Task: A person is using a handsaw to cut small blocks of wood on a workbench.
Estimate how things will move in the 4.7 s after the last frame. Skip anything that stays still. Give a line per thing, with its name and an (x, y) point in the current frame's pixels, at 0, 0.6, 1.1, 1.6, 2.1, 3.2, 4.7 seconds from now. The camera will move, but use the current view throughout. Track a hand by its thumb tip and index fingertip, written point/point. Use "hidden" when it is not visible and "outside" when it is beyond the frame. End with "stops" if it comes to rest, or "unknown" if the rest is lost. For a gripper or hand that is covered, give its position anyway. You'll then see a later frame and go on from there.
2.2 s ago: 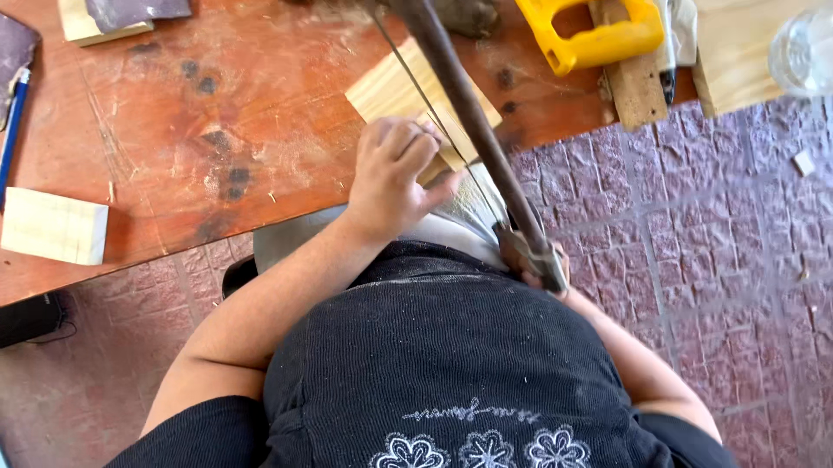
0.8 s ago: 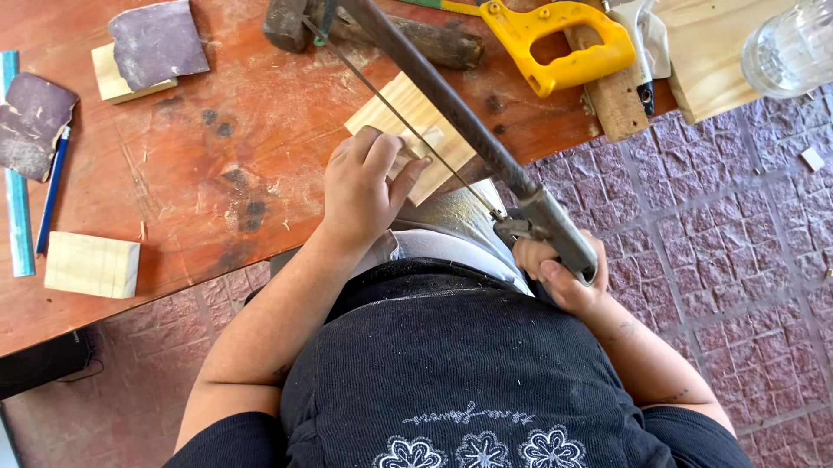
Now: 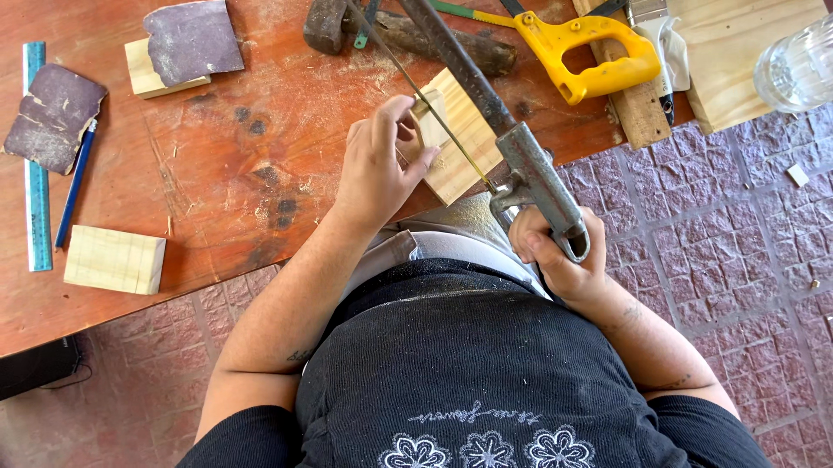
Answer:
gray metal hacksaw: (484, 101) (454, 120) (512, 124) (446, 125) (370, 141) stops
small wood block: (419, 120) (424, 148) (441, 150) (316, 186) (335, 191) (344, 176) (345, 177)
square wooden board: (450, 135) (448, 134) (452, 132) (332, 155) stops
left hand: (432, 148)/(406, 103) (426, 159)/(405, 128) (468, 196)/(425, 113) (354, 214)/(295, 149) (366, 200)/(325, 174) stops
right hand: (522, 233)/(527, 254) (498, 242)/(508, 256) (529, 257)/(534, 263) (487, 248)/(492, 253) (444, 259)/(458, 265) (445, 264)/(457, 270) (439, 252)/(454, 267)

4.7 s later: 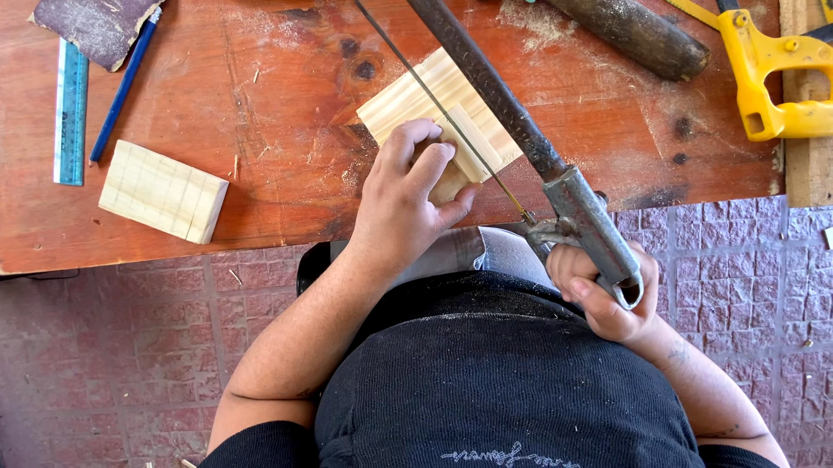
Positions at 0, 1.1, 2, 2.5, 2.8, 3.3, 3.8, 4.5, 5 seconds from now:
gray metal hacksaw: (518, 124) (519, 140) (502, 122) (497, 127) (514, 138) (500, 140) (509, 141) (524, 135) (514, 130)
small wood block: (457, 156) (459, 158) (457, 152) (463, 147) stops
pencil-marked rectangular wood block: (163, 191) (163, 191) (151, 176) (143, 168) stops
right hand: (569, 281)/(576, 299) (609, 321)/(615, 326) (628, 309)/(633, 315) (619, 316)/(634, 326) (628, 319)/(636, 322) (633, 312)/(648, 320) (643, 308)/(651, 318) (609, 284)/(613, 293) (593, 273)/(600, 285)

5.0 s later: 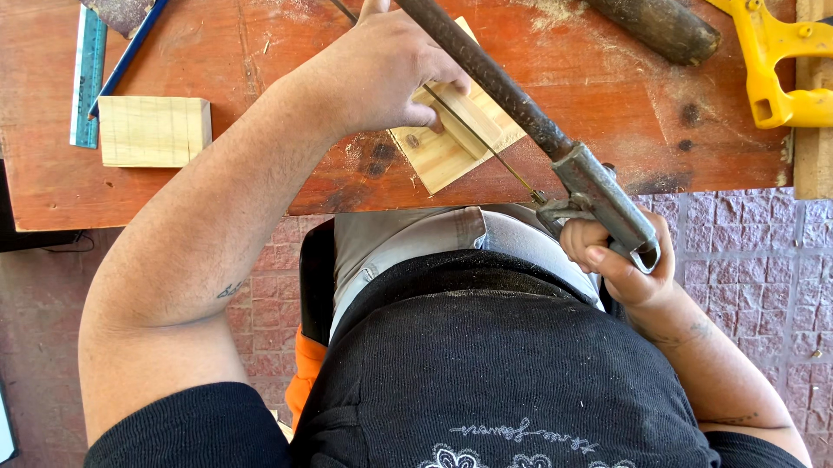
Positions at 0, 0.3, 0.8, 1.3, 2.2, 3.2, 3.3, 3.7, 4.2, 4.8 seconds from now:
gray metal hacksaw: (518, 107) (514, 100) (533, 117) (517, 127) (529, 121) (541, 152) (538, 150) (539, 130) (549, 144) (520, 122)
small wood block: (465, 122) (465, 122) (484, 146) stops
left hand: (432, 126)/(463, 93) (431, 125)/(463, 93) (446, 142)/(468, 121) (447, 144)/(478, 120) (448, 139)/(474, 118) (448, 138)/(478, 113) (447, 140)/(483, 113) (445, 137)/(485, 109) stops
right hand: (589, 251)/(597, 264) (585, 237)/(586, 248) (596, 272)/(593, 279) (583, 273)/(582, 279) (579, 275)/(575, 278) (599, 294)/(603, 302) (600, 293)/(604, 301) (583, 265)/(587, 275) (604, 281)/(609, 296) (569, 252)/(580, 268)

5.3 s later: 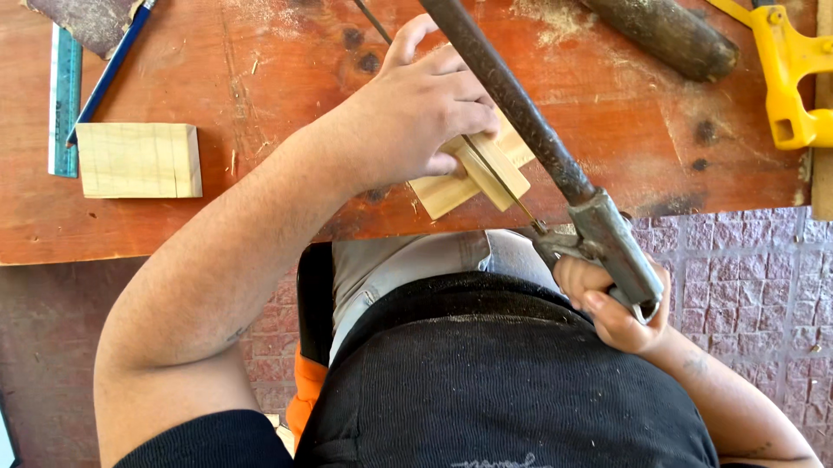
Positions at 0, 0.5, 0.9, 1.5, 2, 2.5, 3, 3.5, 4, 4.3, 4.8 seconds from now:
gray metal hacksaw: (536, 133) (524, 144) (519, 130) (530, 131) (506, 123) (521, 138) (507, 126) (534, 119) (571, 78) (557, 39) (507, 34)
small wood block: (492, 172) (493, 172) (493, 168) (488, 159) (486, 158) (487, 162) (485, 165) (485, 164) (485, 149) stops
left hand: (449, 167)/(483, 132) (456, 168)/(488, 139) (455, 167)/(487, 133) (454, 159)/(485, 129) (450, 160)/(479, 131) (449, 157)/(481, 134) (441, 176)/(490, 132) (497, 225)/(461, 133) (501, 189)/(466, 120) (504, 174)/(463, 102) (505, 173)/(484, 106)
right hand: (588, 293)/(590, 304) (578, 295)/(590, 309) (579, 294)/(588, 308) (588, 290)/(592, 302) (580, 274)/(581, 293) (587, 290)/(598, 318) (563, 268)/(564, 285) (567, 281)/(569, 294) (557, 250)/(561, 273) (562, 248)/(565, 265) (576, 254)/(577, 254)

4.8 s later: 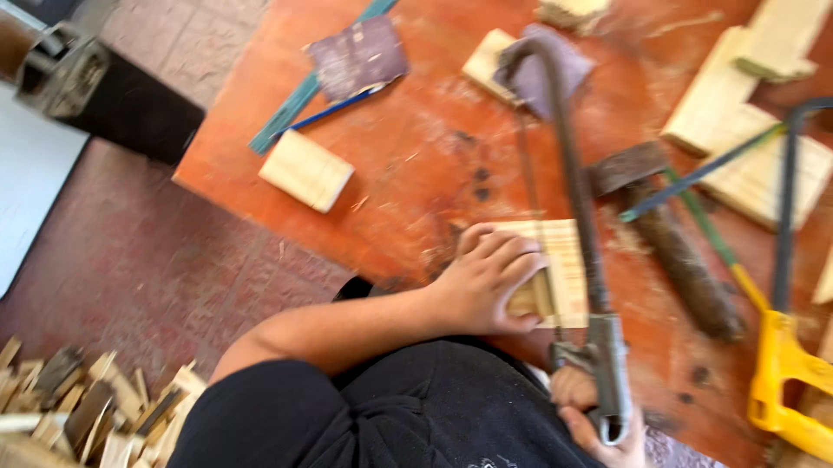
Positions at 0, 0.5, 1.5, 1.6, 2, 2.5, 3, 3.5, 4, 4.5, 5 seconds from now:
gray metal hacksaw: (586, 234) (567, 214) (622, 271) (616, 272) (587, 292) (602, 335) (597, 312) (596, 317) (605, 324) (604, 331) (592, 312)
left hand: (542, 321)/(548, 268) (553, 313)/(536, 260) (537, 329)/(548, 284) (537, 329)/(548, 285) (539, 324)/(540, 287) (541, 325)/(540, 292) (543, 325)/(543, 293) (542, 324)/(538, 293) (539, 324)/(542, 288) (538, 320)/(541, 290) (539, 325)/(538, 294)
right hand: (571, 414)/(571, 415) (590, 394)/(598, 398) (540, 408)/(540, 428) (547, 407)/(546, 429) (548, 414)/(548, 435) outside (561, 431)/(546, 455) (566, 446)/outside (567, 457)/outside (565, 460)/outside (564, 448)/outside

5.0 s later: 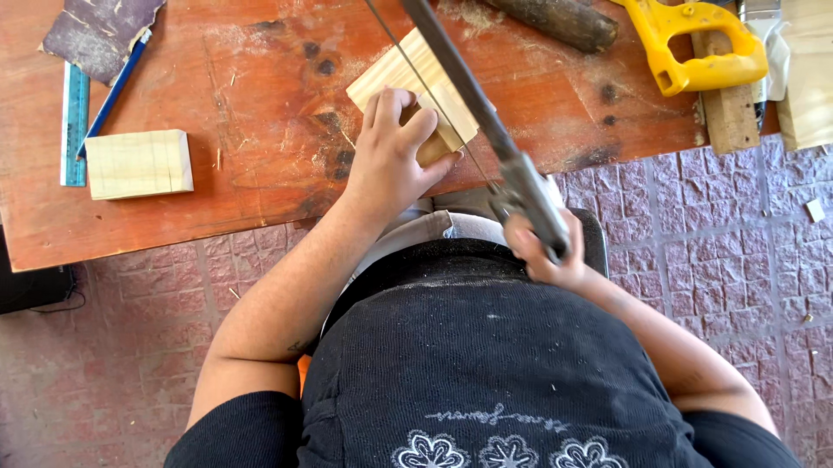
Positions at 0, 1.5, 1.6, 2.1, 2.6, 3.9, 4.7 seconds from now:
gray metal hacksaw: (479, 109) (481, 125) (494, 142) (491, 137) (495, 135) (508, 135) (493, 132)
right hand: (522, 235)/(529, 260) (524, 250)/(545, 270) (538, 264)/(554, 282) (526, 257)/(535, 276) (535, 257)/(539, 275) (544, 268)/(553, 283) (540, 259)/(543, 267)

